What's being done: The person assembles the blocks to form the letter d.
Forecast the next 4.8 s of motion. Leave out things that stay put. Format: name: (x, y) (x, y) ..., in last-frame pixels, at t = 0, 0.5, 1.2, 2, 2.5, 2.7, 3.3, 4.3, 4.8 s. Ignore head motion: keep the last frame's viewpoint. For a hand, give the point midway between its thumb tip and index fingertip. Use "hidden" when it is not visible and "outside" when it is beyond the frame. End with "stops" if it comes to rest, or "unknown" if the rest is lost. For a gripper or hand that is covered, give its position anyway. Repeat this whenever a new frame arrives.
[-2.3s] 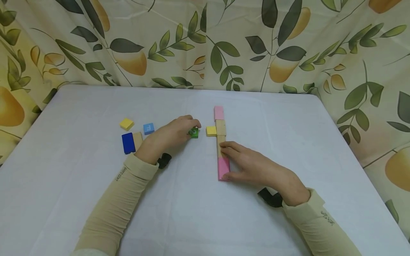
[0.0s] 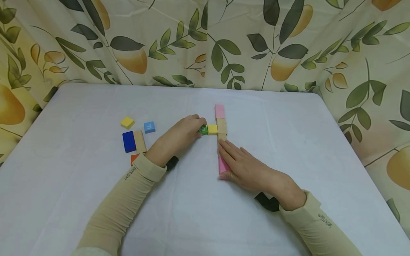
light blue square block: (149, 127) (149, 127) (150, 126) (167, 132) (184, 134) (188, 133) (193, 132) stops
left hand: (211, 131) (200, 122) (161, 125) (177, 131) (194, 133) (197, 132) (203, 132) (182, 129) (156, 142)

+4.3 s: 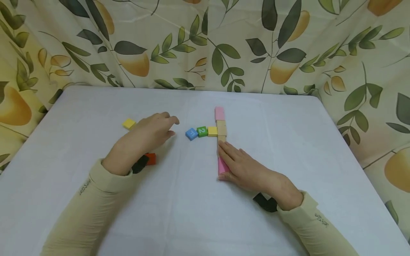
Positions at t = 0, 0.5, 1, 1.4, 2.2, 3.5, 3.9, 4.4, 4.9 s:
plain wooden rectangular block: hidden hidden (144, 143) (146, 143) hidden (181, 141) (183, 142) (182, 143) (180, 144)
left hand: (183, 130) (157, 143) (153, 143) (155, 143) (172, 140) (193, 142) (195, 142) (192, 144) (182, 137)

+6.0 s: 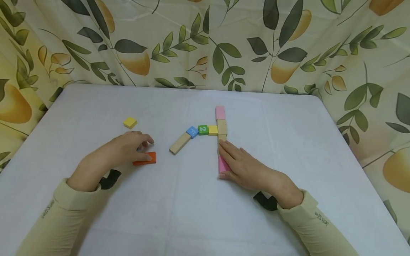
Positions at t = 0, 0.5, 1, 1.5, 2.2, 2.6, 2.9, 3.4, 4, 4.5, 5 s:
orange rectangular block: (145, 159) (152, 158) (155, 163) (156, 164) (163, 164) (171, 164) (175, 163) (180, 164) stops
left hand: (159, 151) (165, 159) (170, 158) (168, 166) (174, 163) (180, 161) (184, 159) (188, 163) (186, 159) (162, 136) (150, 125)

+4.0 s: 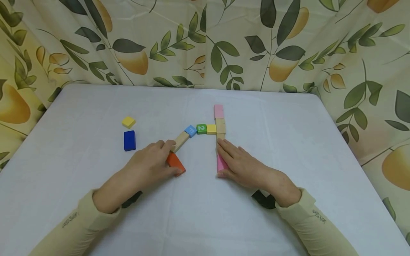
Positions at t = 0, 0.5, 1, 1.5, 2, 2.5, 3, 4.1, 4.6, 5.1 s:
yellow square block: (129, 122) (129, 122) (131, 122) (132, 123) (132, 123) (137, 122) (145, 124) (175, 144) (187, 159) (194, 170)
left hand: (184, 158) (160, 136) (149, 124) (143, 124) (143, 125) (148, 125) (158, 128) (187, 149) (200, 165) (206, 175)

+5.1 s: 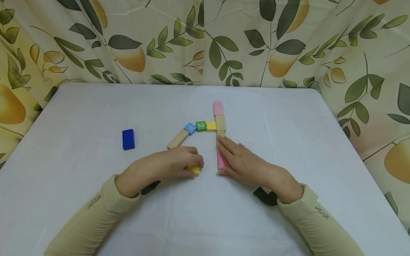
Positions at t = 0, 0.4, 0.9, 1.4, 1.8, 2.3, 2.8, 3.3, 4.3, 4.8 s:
dark blue rectangular block: (128, 139) (128, 139) (128, 139) (128, 139) (128, 139) (128, 139) (125, 141) (128, 140) (146, 138) (163, 136)
left hand: (206, 173) (204, 175) (203, 173) (195, 159) (179, 149) (152, 139) (139, 133) (140, 136) (154, 137) (171, 136)

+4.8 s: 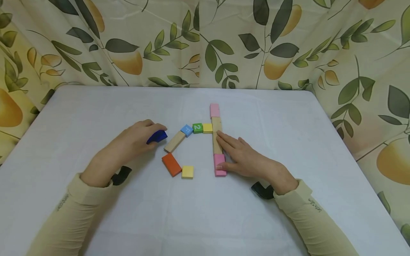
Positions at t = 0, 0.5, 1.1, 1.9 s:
dark blue rectangular block: (157, 137) (177, 140) (197, 150) (208, 162)
left hand: (168, 137) (188, 141) (206, 152) (217, 164)

